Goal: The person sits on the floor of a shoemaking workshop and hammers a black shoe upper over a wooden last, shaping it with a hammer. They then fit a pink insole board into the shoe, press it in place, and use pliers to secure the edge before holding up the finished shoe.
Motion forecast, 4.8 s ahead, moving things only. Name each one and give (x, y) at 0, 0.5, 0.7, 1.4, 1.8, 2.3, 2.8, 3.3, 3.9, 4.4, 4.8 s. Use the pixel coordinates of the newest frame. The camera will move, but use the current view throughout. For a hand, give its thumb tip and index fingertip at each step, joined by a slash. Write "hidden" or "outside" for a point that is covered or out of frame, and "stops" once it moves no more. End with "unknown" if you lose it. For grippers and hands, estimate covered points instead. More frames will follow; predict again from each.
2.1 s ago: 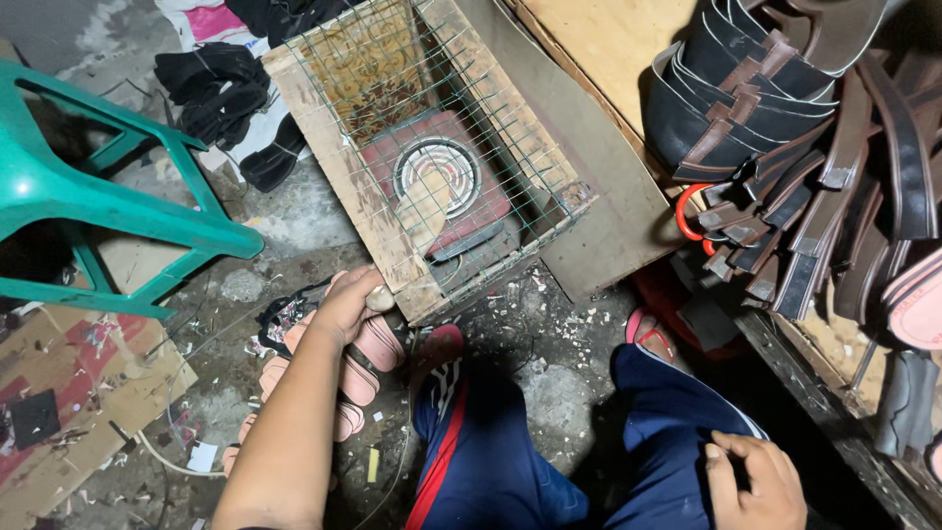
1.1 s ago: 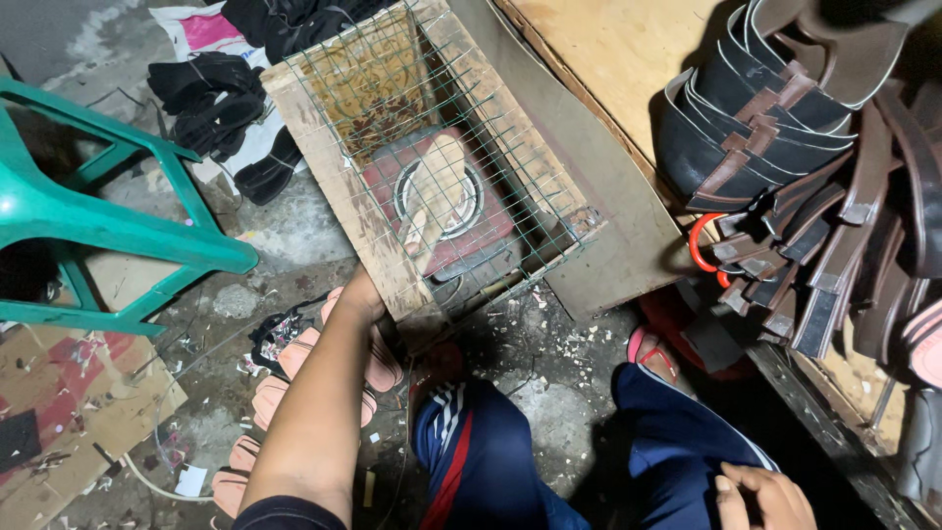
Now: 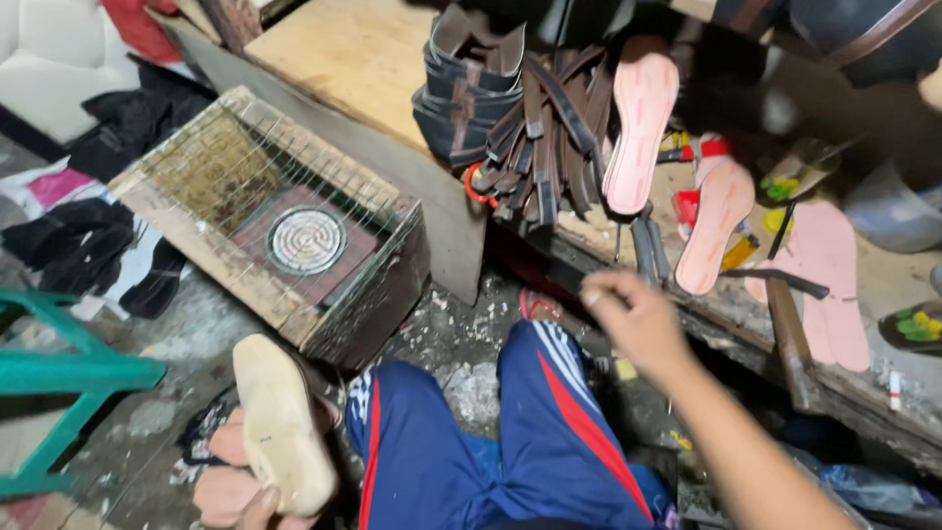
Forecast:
wooden shoe last: (283, 427) (429, 420) (457, 408) (468, 413) (464, 412) (490, 407) stops
black shoe upper with brown trim: hidden hidden hidden hidden hidden (523, 306) (479, 335) (472, 332) (353, 357) (374, 335) (391, 340)
stack of black shoe uppers: (876, 37) (876, 37) (876, 37) (876, 37) outside (539, 232) (483, 307) (477, 316) (774, 156) hidden hidden
left hand: (270, 481)/(278, 434) outside/(385, 452) (393, 462)/(386, 399) (417, 459)/(394, 397) (400, 448)/(376, 400) (451, 395)/(469, 359) (453, 410)/(405, 344) (434, 402)/(419, 352) (369, 428)/(370, 383) (363, 409)/(326, 360) (407, 429)/(340, 356)
right hand: (593, 303)/(592, 291) (542, 357)/(527, 317) (548, 369)/(540, 340) (645, 277)/(655, 231) (823, 45)/outside (575, 448)/(608, 303) (554, 375)/(512, 337) (555, 362)/(503, 337) (746, 261)/(738, 207) (623, 72)/(628, 19) unknown

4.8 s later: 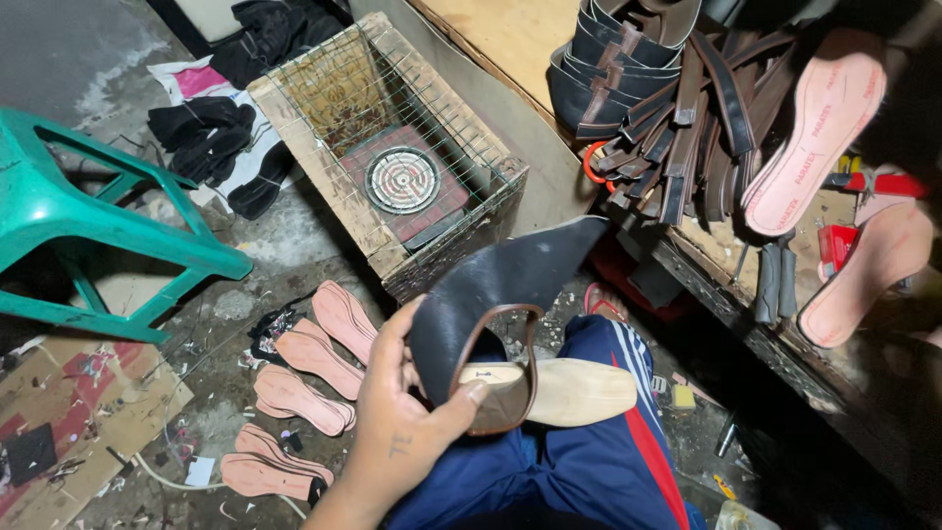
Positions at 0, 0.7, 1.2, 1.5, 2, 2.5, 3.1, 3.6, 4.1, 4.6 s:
black shoe upper with brown trim: (483, 302) (530, 309) (265, 284) (325, 263) (388, 203) (394, 184) (394, 182) (386, 189) (399, 166) (363, 185)
left hand: (478, 392)/(429, 302) (417, 329)/(413, 295) (236, 329)/(235, 331) (293, 280)/(302, 286) (321, 202)/(328, 217) (347, 202)/(345, 205) (342, 204)/(351, 206) (338, 210)/(346, 215) (346, 193)/(360, 191) (317, 224)/(322, 231)

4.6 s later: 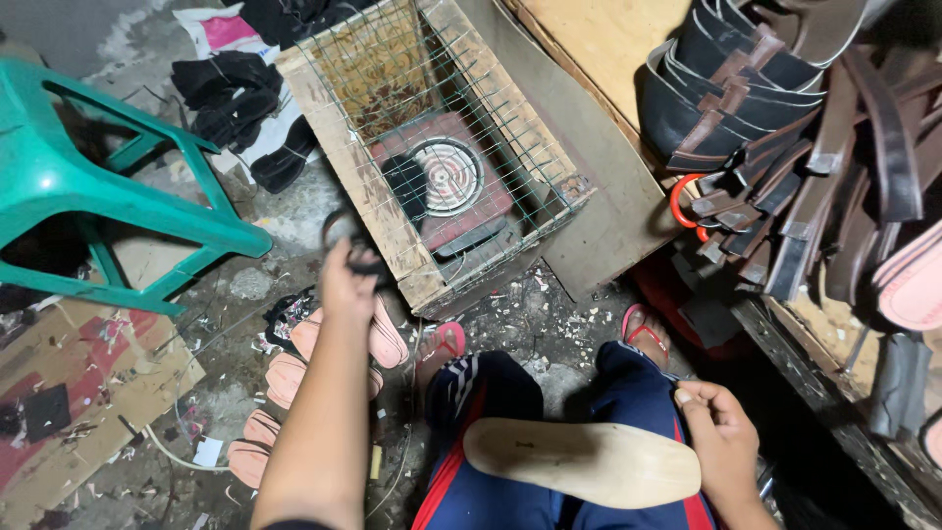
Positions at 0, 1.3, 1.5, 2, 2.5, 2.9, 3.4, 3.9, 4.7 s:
wooden shoe last: (581, 458) (581, 458) (581, 458) (573, 467) (601, 466) (599, 461) (595, 462) (599, 462) outside
black shoe upper with brown trim: (397, 188) (639, 478) (631, 487) (637, 487) (675, 490) (674, 489) (670, 491) (674, 490) outside
left hand: (343, 231)/(347, 236) (457, 444)/(442, 393) (483, 447)/(460, 407) (472, 441)/(465, 428) (503, 448)/(510, 423) (507, 445)/(506, 421) (498, 438)/(512, 436) (492, 439)/(503, 437) outside/(692, 459)
right hand: (685, 397)/(681, 389) (742, 467)/(735, 463) (713, 471)/(709, 473) (699, 481)/(698, 482) (735, 483)/(735, 481) (730, 486)/(730, 482) (726, 488)/(727, 485) (743, 486)/(735, 482) (710, 422)/(708, 418)

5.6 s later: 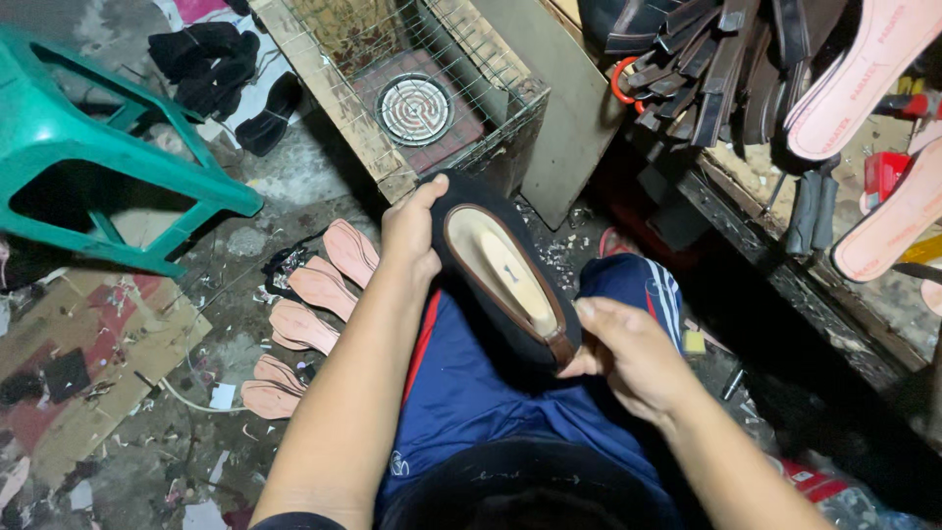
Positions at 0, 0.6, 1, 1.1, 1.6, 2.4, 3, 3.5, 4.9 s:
wooden shoe last: (497, 269) (463, 276) (459, 285) (445, 277) (479, 257) (539, 298) (449, 251) (455, 252) (489, 263)
black shoe upper with brown trim: (493, 258) (479, 276) (475, 278) (435, 254) (466, 285) (543, 279) (451, 236) (459, 235) (496, 244)
grey-handled pliers: (812, 211) (812, 211) (812, 211) (812, 211) (812, 211) (812, 211) (840, 188) (908, 228) (629, 312)
left hand: (447, 176)/(453, 179) (416, 206)/(437, 210) (396, 210)/(410, 207) (361, 197)/(369, 195) (503, 271)/(466, 257) (540, 325)/(551, 258) (454, 247)/(449, 199) (459, 250)/(457, 208) (509, 283)/(506, 228)
right hand: (587, 300)/(562, 315) (553, 342)/(553, 343) (548, 347)/(547, 341) (557, 335)/(555, 315) (536, 324)/(537, 244) (568, 316)/(592, 238) (826, 216)/(841, 218) (871, 251)/(871, 222) (619, 355)/(600, 342)

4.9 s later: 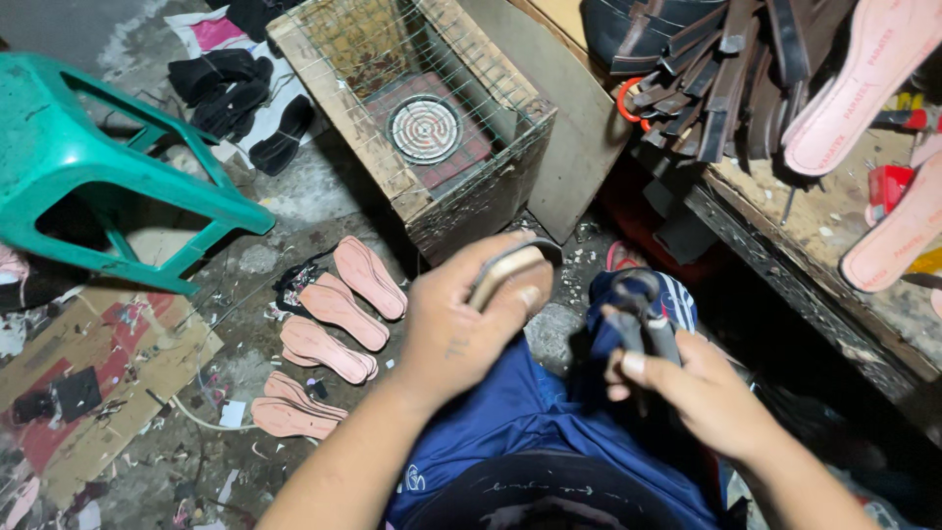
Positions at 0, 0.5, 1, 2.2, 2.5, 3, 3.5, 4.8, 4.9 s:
wooden shoe last: (508, 277) (510, 322) (517, 329) (468, 279) (468, 284) (447, 301) (454, 303) (593, 384) (593, 384)
black shoe upper with brown trim: (515, 258) (536, 348) (537, 356) (463, 220) (463, 232) (441, 267) (436, 259) (619, 407) (618, 406)
grey-handled pliers: (643, 324) (692, 433) (690, 439) (490, 247) (486, 272) (464, 311) (528, 344) (655, 467) (655, 467)
wooden-handled hammer: outside outside outside hidden hidden hidden hidden (791, 382) (819, 399)
left hand: (528, 295)/(524, 243) (599, 399)/(621, 350) (610, 409)/(634, 364) (446, 218)/(451, 200) (437, 231)/(441, 207) (431, 269)/(434, 247) (422, 264)/(420, 233) (653, 346)/(660, 328) (655, 345)/(661, 330)
right hand: (635, 366)/(615, 354) (696, 489)/(655, 429) (691, 485)/(691, 444) (488, 269)/(505, 239) (505, 316)/(520, 296) (499, 356)/(500, 318) (554, 381)/(548, 334) (745, 421)/(769, 404) (739, 413)/(759, 405)

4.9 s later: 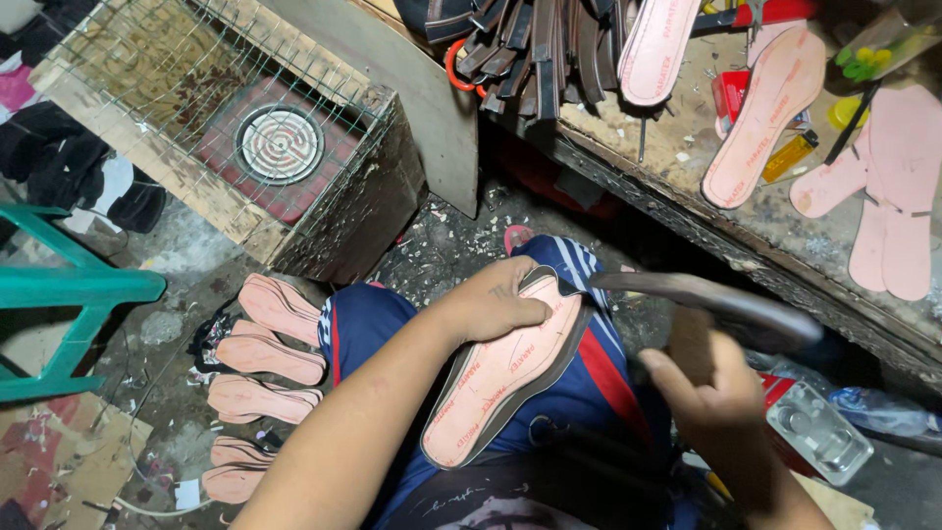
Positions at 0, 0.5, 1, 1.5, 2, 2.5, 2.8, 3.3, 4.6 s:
wooden shoe last: (500, 371) (499, 369) (488, 357) (520, 367) (495, 389) (494, 397) (489, 400) (493, 398) (400, 312)
black shoe upper with brown trim: (530, 386) (530, 383) (523, 363) (463, 328) (479, 301) (482, 311) (476, 313) (481, 312) (483, 308)
grey-handled pliers: (577, 439) (577, 439) (577, 439) (577, 439) (577, 439) (577, 439) (577, 439) (577, 439) (580, 348)
wooden-handled hammer: (692, 336) (662, 309) (827, 233) (816, 249) stops
left hand: (549, 315)/(554, 295) (545, 310)/(544, 293) (498, 316)/(497, 295) (403, 283)/(446, 283) (439, 323)/(451, 304) (427, 336)/(444, 335) (422, 324)/(441, 324) (433, 351)/(468, 335) (495, 326)/(486, 282)
right hand: (642, 356)/(661, 340) (645, 341)/(670, 326) (802, 264)/(844, 262) (534, 421)/(556, 404) (542, 305)/(536, 294) (546, 308)/(537, 307) (532, 306)/(520, 305) (534, 304)/(520, 302) (564, 373)/(573, 352)

